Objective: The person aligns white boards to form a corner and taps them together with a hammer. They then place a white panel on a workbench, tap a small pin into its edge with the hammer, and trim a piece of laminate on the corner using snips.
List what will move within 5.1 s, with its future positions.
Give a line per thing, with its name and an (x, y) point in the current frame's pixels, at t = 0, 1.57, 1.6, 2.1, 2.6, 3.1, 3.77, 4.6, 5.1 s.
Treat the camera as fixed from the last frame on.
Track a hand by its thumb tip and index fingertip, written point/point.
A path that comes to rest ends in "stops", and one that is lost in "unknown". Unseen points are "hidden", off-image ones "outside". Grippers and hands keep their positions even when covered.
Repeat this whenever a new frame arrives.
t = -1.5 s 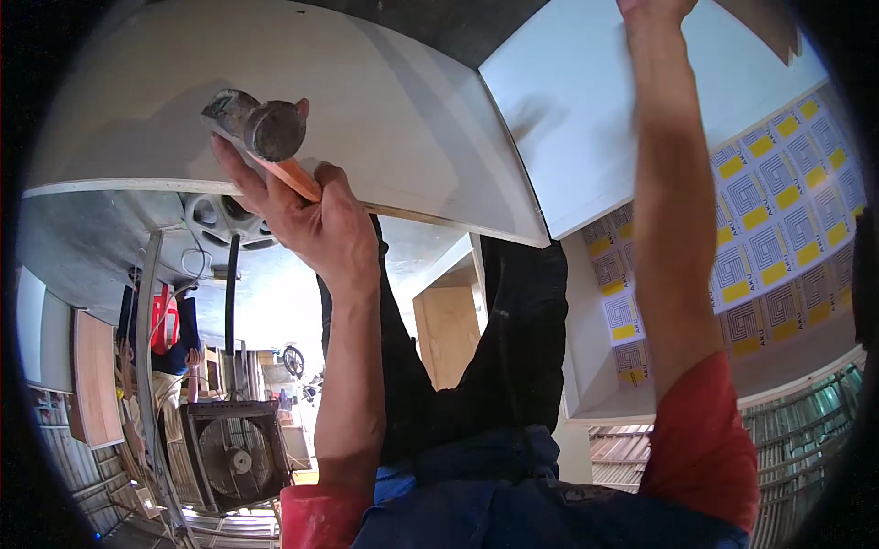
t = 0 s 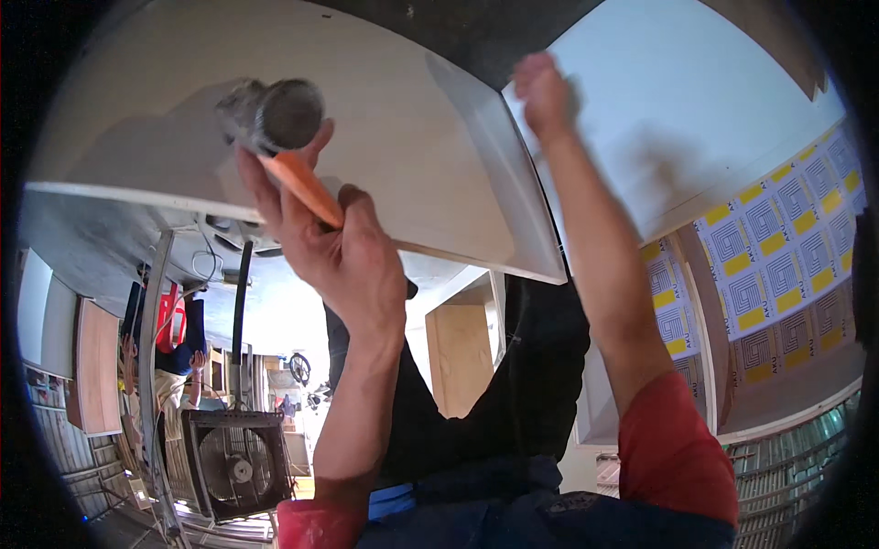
claw hammer with orange handle: (291, 165) (500, 152) (495, 146) (463, 125) (469, 133) (471, 154) (467, 158) (468, 165) (466, 151)
white panel with metal fittings: (336, 137) (562, 233) (562, 233) (562, 233) (562, 233) (562, 233) (562, 233) (491, 219) (441, 228)
left hand: (344, 197)/(327, 143) (555, 247)/(543, 236) (554, 247)/(540, 237) (565, 255)/(548, 243) (573, 254)/(560, 246) (557, 268)/(543, 257) (561, 269)/(539, 256) (449, 263)/(469, 248) (457, 262)/(466, 251)
right hand: (543, 55)/(535, 72) (486, 171)/(475, 176) (481, 164)/(469, 169) (450, 137)/(443, 139) (452, 142)/(443, 152) (452, 158)/(439, 165) (452, 168)/(449, 176) (452, 165)/(439, 172) (455, 156)/(447, 160)

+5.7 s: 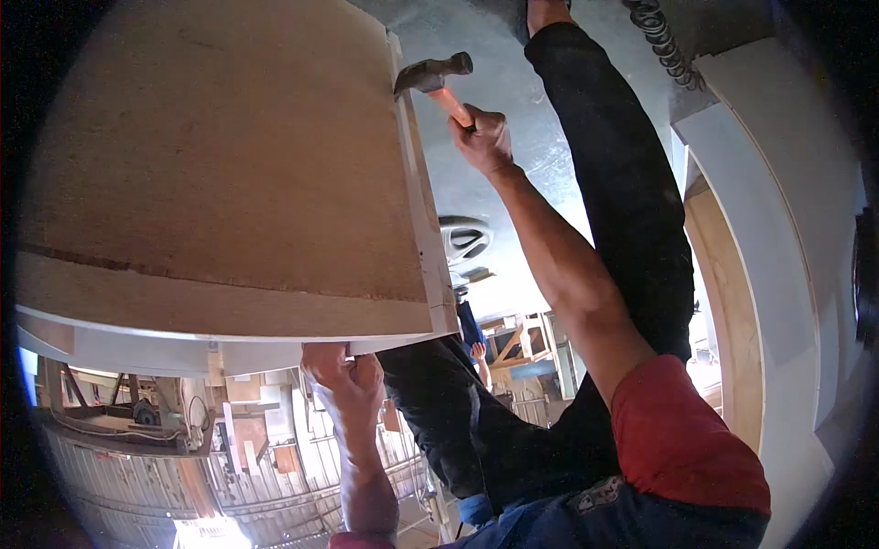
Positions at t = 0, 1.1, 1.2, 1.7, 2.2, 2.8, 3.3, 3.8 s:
claw hammer with orange handle: (445, 96) (524, 42) (533, 54) (746, 282) (645, 459) (455, 512) (263, 548) (222, 507)
white panel with metal fittings: (282, 355) (308, 236) (308, 236) (298, 248) (318, 286) (323, 414) (302, 485) (267, 475)
left hand: (359, 332)/(354, 325) (325, 361)/(271, 360) (287, 377)/(270, 366) (298, 295)/(305, 271) (318, 334)/(322, 315) (345, 451)/(343, 437) (342, 512)/(335, 501) (302, 498)/(298, 490)
right hand: (448, 119)/(455, 117) (494, 85)/(515, 101) (502, 85)/(522, 101) (703, 274)/(704, 301) (619, 450)/(630, 447) (455, 510)/(460, 451) outside/(265, 524) (231, 506)/(229, 495)

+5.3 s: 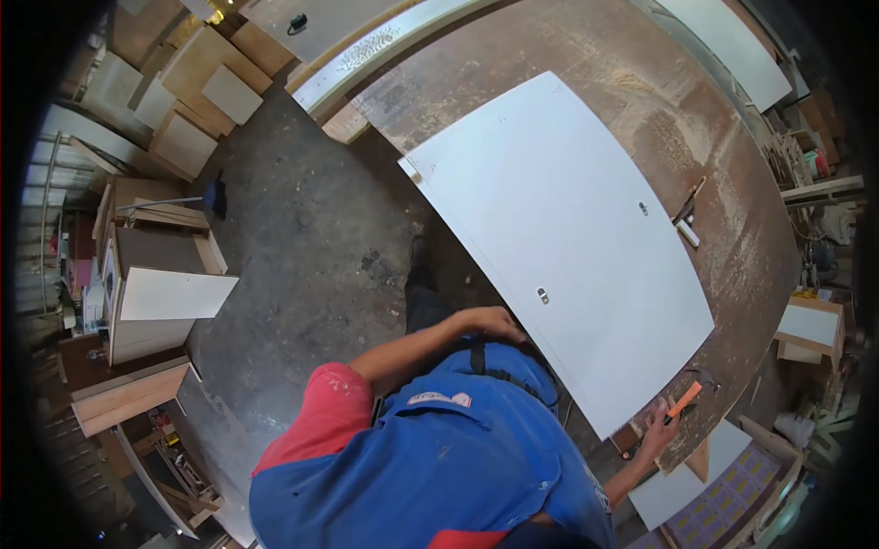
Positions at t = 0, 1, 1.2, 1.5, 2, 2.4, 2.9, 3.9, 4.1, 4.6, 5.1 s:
claw hammer with orange handle: (684, 399) (462, 221) (482, 225) (475, 228) (467, 222) (438, 202) (440, 189) (445, 176) (441, 186) (449, 180) (447, 165)
white panel with metal fittings: (570, 240) (544, 203) stops
left hand: (520, 329)/(514, 329) (423, 187)/(426, 184) (414, 174)/(418, 170) (429, 183)/(421, 182) (409, 171)/(414, 161) (407, 166)/(412, 159) (426, 169)/(428, 181) (423, 167)/(422, 180) (422, 167)/(421, 180) (426, 168)/(427, 183) (428, 170)/(429, 184)
right hand: (664, 402)/(671, 397) (445, 250)/(457, 243) (460, 251)/(470, 247) (456, 252)/(465, 248) (451, 242)/(461, 238) (435, 223)/(447, 219) (442, 208)/(451, 194) (447, 195)/(453, 182) (448, 201)/(453, 187) (448, 200)/(457, 187) (447, 179)/(458, 171)

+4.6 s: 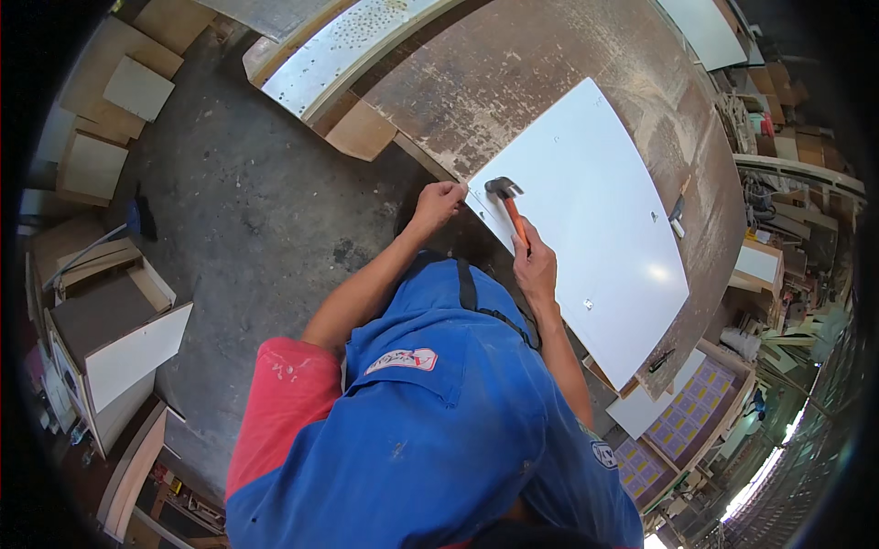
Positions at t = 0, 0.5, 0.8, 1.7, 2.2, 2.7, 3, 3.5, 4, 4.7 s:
claw hammer with orange handle: (512, 211) (515, 197) (509, 200) (486, 217) (503, 210) (493, 212) (499, 209) (500, 216) (491, 209) (493, 206)
left hand: (466, 185)/(464, 199) (466, 185)/(462, 198) (466, 187)/(465, 199) (462, 197)/(467, 191) (466, 206)/(467, 202) (464, 199)/(469, 201) (464, 199)/(468, 201) (467, 206)/(469, 210) (461, 194)/(465, 198) (460, 194)/(464, 198)
right hand: (518, 236)/(520, 218) (523, 219)/(524, 202) (520, 222)/(518, 200) (503, 236)/(484, 201) (510, 234)/(513, 205) (504, 238)/(502, 206) (510, 237)/(511, 206) (509, 240)/(510, 211) (509, 238)/(502, 203) (508, 236)/(504, 201)

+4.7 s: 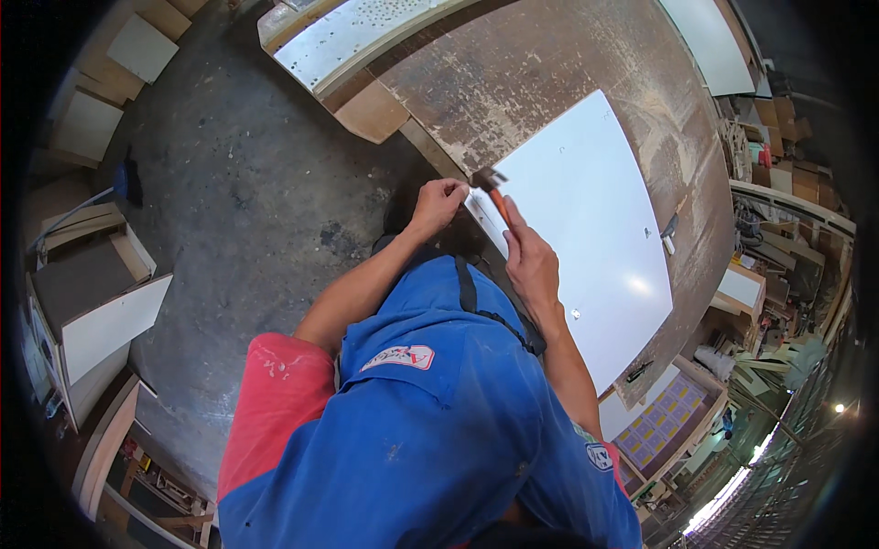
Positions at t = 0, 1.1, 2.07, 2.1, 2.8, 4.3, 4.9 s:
claw hammer with orange handle: (500, 205) (521, 221) (527, 223) (533, 225) (515, 247) (518, 251) (525, 243)
left hand: (464, 188)/(467, 192) (463, 187)/(465, 192) (464, 195)/(468, 201) (464, 196)/(468, 200) (482, 211)/(478, 211) (474, 201)/(475, 212) (464, 218)/(460, 222)
right hand: (512, 236)/(512, 201) (519, 242)/(530, 213) (520, 246)/(532, 218) (524, 247)/(538, 220) (517, 270)/(524, 243) (516, 270)/(526, 240) (520, 264)/(532, 239)

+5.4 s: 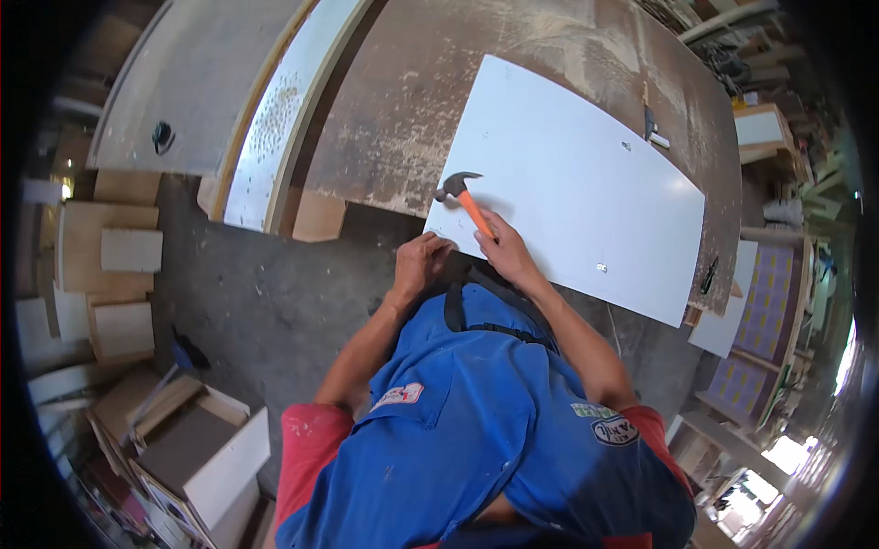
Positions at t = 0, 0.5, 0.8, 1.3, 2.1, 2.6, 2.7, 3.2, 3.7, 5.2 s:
claw hammer with orange handle: (472, 210) (392, 141) (386, 151) stops
white panel with metal fittings: (570, 189) (570, 189) (574, 196) (559, 198) (591, 216) (599, 217) (602, 217) (634, 230) (638, 232) (631, 242)
black and green snips: (709, 276) (709, 276) (709, 276) (709, 276) (699, 268) (657, 357) (660, 358) (687, 329) (678, 328) (679, 325)
left hand: (448, 250)/(448, 245) (445, 246)/(445, 243) (447, 248)/(444, 243) (429, 237)/(421, 240) (575, 284)/(577, 250) (579, 282)/(578, 254) (579, 281)/(578, 254) (606, 268)/(595, 254) (655, 314)/(654, 312) (656, 319)/(647, 323)
right hand: (479, 232)/(477, 210) (392, 187)/(390, 170) (455, 228)/(449, 209) (693, 264)/(697, 259) (693, 267)/(698, 272) (657, 356)/(654, 346) (657, 361)/(655, 348) (683, 340)/(679, 334) (681, 337)/(672, 335) (686, 328)/(673, 330)

